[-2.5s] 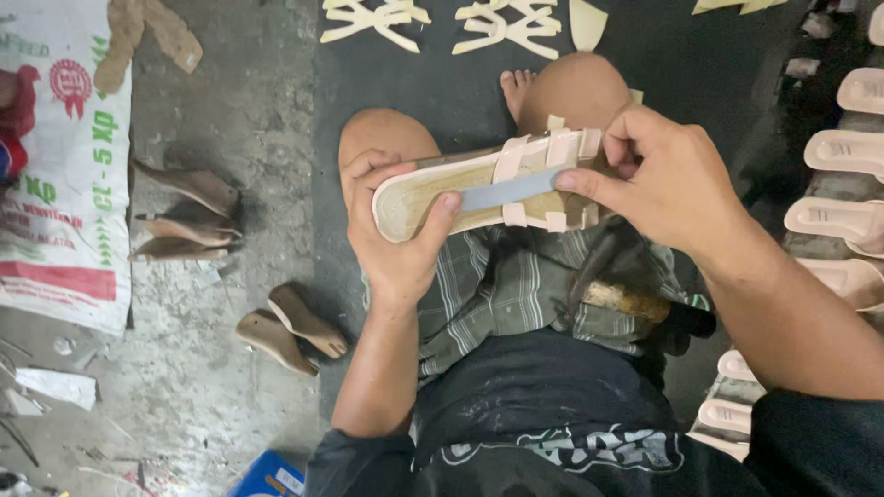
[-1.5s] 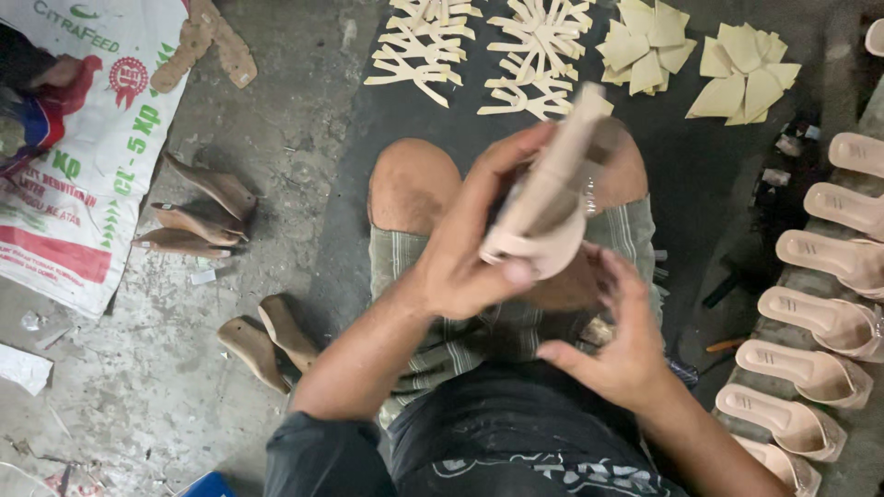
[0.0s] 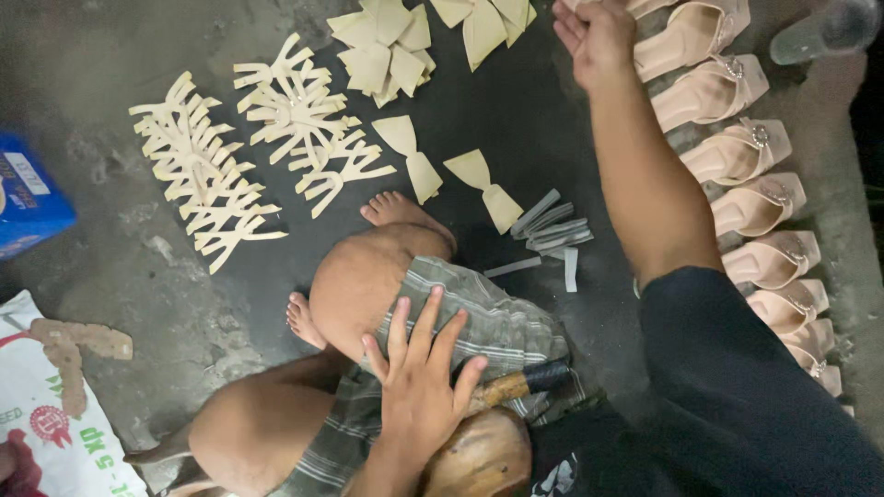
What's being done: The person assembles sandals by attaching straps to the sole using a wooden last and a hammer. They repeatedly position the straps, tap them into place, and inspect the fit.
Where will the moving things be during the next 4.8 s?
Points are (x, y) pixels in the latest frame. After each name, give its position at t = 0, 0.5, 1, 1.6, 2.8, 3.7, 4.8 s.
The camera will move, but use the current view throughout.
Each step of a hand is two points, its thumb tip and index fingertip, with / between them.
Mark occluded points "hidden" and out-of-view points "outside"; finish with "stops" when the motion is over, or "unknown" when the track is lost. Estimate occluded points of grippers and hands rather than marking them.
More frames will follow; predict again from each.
wooden shoe last: (481, 453) (481, 453) (481, 453) (433, 460) (486, 419) (393, 393) (399, 396)
pink sandal sole: hidden hidden hidden outside (381, 421) (293, 330) (303, 326)
pale branched sandal strap: (345, 173) (345, 173) (345, 173) (345, 173) (345, 173) (338, 178) (362, 184)
left hand: (481, 362)/(460, 320) (495, 335)/(469, 298) (491, 340)/(467, 295) outside/(140, 458) (348, 446)/(426, 376) (303, 371)/(298, 356) (313, 373)/(304, 355)

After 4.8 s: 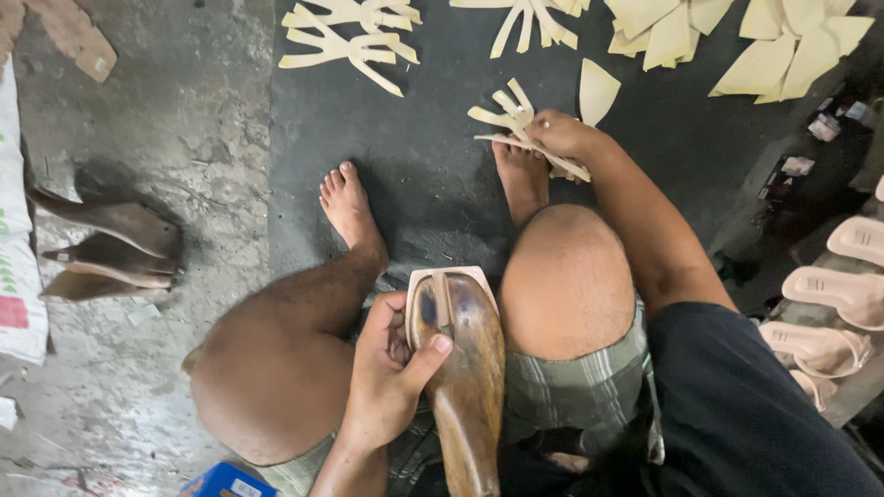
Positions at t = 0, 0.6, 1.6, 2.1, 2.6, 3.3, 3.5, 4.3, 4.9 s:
wooden shoe last: (463, 380) (501, 496) outside outside outside outside outside outside (520, 492)
pink sandal sole: (453, 275) (541, 400) (541, 495) (546, 486) (582, 472) outside outside outside (520, 388)
pink strap with jeweled buckle: (536, 141) (791, 327) outside outside outside outside outside outside (521, 481)
pale branched sandal strap: (522, 117) (537, 197) stops
left hand: (446, 340)/(430, 303) (514, 470)/(516, 400) outside outside outside outside outside outside outside/(491, 435)
right hand: (523, 124)/(527, 119) outside/(845, 377) outside outside outside outside outside outside outside/(633, 484)

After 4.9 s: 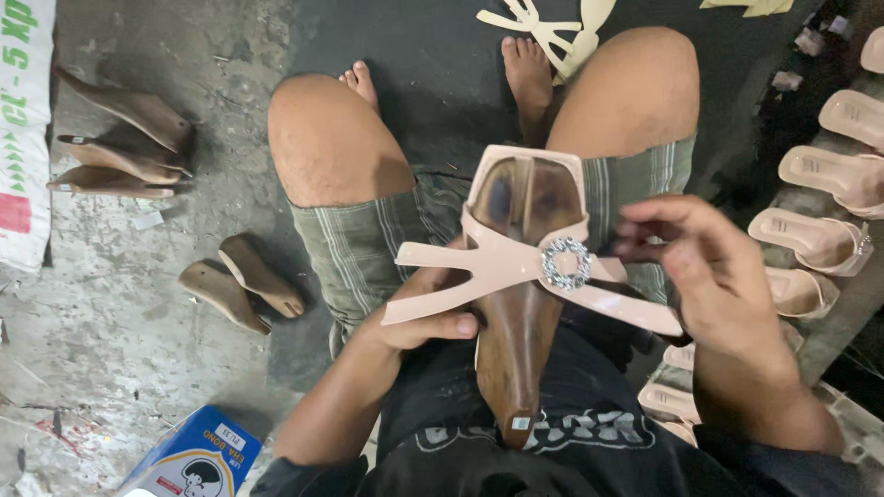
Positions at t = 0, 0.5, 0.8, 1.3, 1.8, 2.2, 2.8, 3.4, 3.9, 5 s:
wooden shoe last: (522, 304) (477, 300) (469, 305) (470, 308) (555, 314) (579, 343) (595, 359) (586, 363) (578, 364) (507, 275)
pink sandal sole: (525, 156) (525, 281) (524, 281) (527, 284) (525, 221) (543, 294) (594, 310) (578, 303) (556, 308) (557, 275)
pink strap with jeweled buckle: (525, 262) (474, 256) (467, 272) (469, 312) (563, 291) (602, 293) (633, 324) (625, 316) (607, 313) (517, 311)
left hand: (473, 333)/(494, 241) (414, 251)/(478, 242) (403, 247)/(497, 250) (408, 275)/(501, 284) (487, 311)/(523, 268) (514, 318)/(511, 318) (541, 326)/(543, 324) (546, 316)/(522, 307) (563, 282)/(599, 217) (488, 301)/(482, 168)
right hand: (677, 245)/(636, 216) (574, 301)/(575, 287) (552, 309)/(553, 300) (538, 327)/(541, 309) (682, 204)/(625, 177) (618, 176)/(616, 209) (710, 210)/(684, 233) (686, 204)/(680, 234) (643, 201)/(624, 213) (573, 328)/(538, 226)

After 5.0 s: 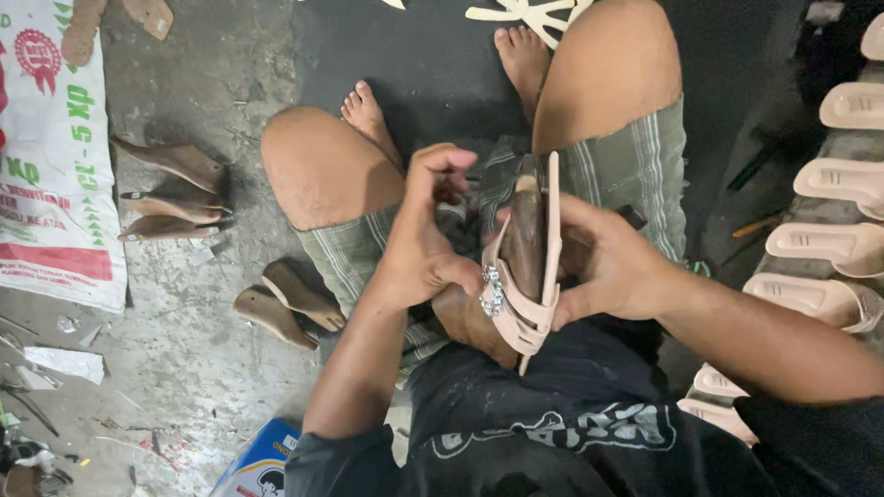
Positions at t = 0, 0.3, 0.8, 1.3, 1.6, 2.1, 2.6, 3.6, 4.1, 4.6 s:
wooden shoe last: (500, 269) (473, 156) hidden hidden hidden hidden hidden (430, 131) (427, 127) (415, 123)
pink sandal sole: (550, 262) (551, 153) (474, 139) (477, 134) (476, 131) (478, 129) (472, 132) (483, 156) stops
pink strap with jeweled buckle: (514, 304) (580, 106) (524, 95) (531, 83) (524, 90) (524, 86) (519, 94) (527, 116) (527, 110) (531, 104)
wooden-handled hammer: (628, 221) (628, 221) (629, 266) (568, 156) (576, 198) (557, 214) (660, 245) (814, 259) (803, 225) (588, 191)
left hand: (481, 297)/(465, 167) (447, 322)/(400, 206) (405, 167)/(349, 133) (402, 145)/(362, 125) (403, 135)/(366, 117) (401, 124)/(365, 107) (389, 133)/(358, 118) (402, 177)/(361, 154) (399, 171)/(365, 150) (400, 164)/(367, 143)
right hand: (569, 314)/(527, 216) (624, 163)/(593, 127) (644, 303)/(643, 250) (602, 194)/(580, 136) (604, 226)/(584, 173) (609, 250)/(586, 213) (659, 270)/(658, 230) (724, 291)/(722, 242) (670, 223)/(650, 180) (631, 229)/(600, 200)

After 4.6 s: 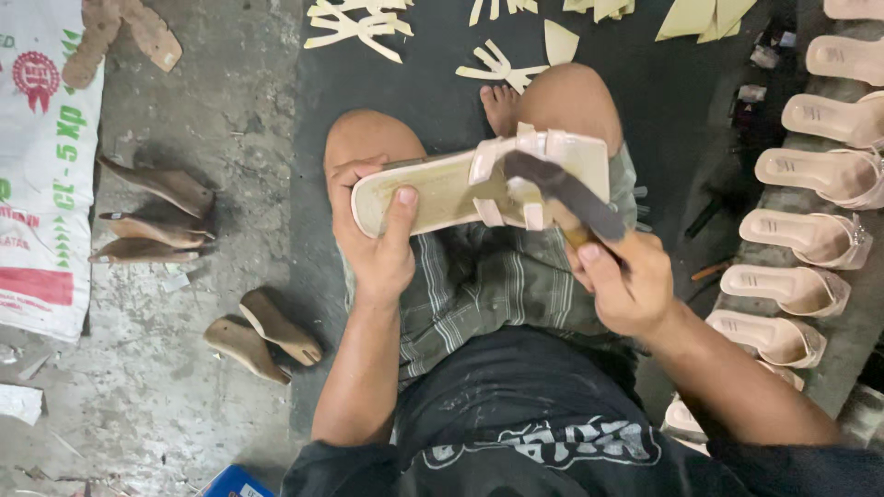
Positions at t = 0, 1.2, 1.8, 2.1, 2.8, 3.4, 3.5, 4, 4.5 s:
wooden shoe last: (421, 159) (242, 226) (367, 181) (418, 162) (433, 165) (523, 204) (548, 215) (510, 288) (484, 343)
pink sandal sole: (477, 186) (416, 230) (461, 201) (444, 188) (468, 191) (484, 199) (511, 203) (326, 96) (620, 67)
pink strap with jeweled buckle: (522, 149) (431, 201) (499, 173) (497, 159) (516, 163) (550, 239) (498, 200) (300, 54) (640, 11)
wooden-handled hammer: (570, 224) (592, 301) stops
gray shank strip: hidden (620, 270) (660, 155) (486, 193) (485, 192) (406, 195) (471, 194) hidden hidden
left hand: (407, 193)/(376, 173) (358, 218)/(346, 201) (374, 215)/(329, 164) (395, 206)/(359, 155) (433, 190)/(377, 167) (534, 235)/(575, 137) (518, 295)/(518, 119) (191, 64)/outside (538, 5)/(607, 5)
right hand: (608, 257)/(581, 232) (621, 250)/(633, 258) (674, 165)/(678, 158) (515, 194)/(511, 187) (527, 189)/(556, 136) (627, 210)/(647, 191) (571, 306)/(597, 225) (568, 344)/(532, 277) (604, 225)/(582, 191)

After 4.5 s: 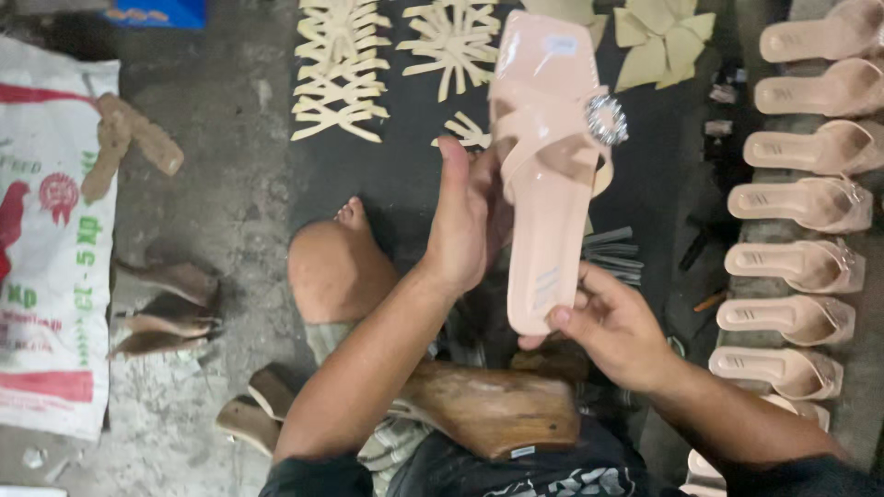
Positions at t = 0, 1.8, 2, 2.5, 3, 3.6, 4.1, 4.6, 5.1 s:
wooden shoe last: (483, 409) (483, 409) (483, 409) (461, 334) (491, 248) (535, 369) (535, 384) (506, 371) (487, 377)
pink sandal sole: hidden hidden (724, 33) (177, 270) (386, 229) (470, 308) (462, 311) (424, 221) (417, 211)
pale branched sandal strap: (470, 133) (470, 133) (470, 133) (470, 133) (470, 133) (470, 133) (470, 133) (470, 133) (487, 139)
left hand: (456, 148)/(528, 123) (602, 206)/(594, 186) (596, 174)/(560, 113) (170, 338)/(253, 251) (414, 291)/(462, 258) (459, 350)/(532, 342) (446, 337)/(518, 325) (438, 271)/(425, 245) (423, 254)/(413, 234)

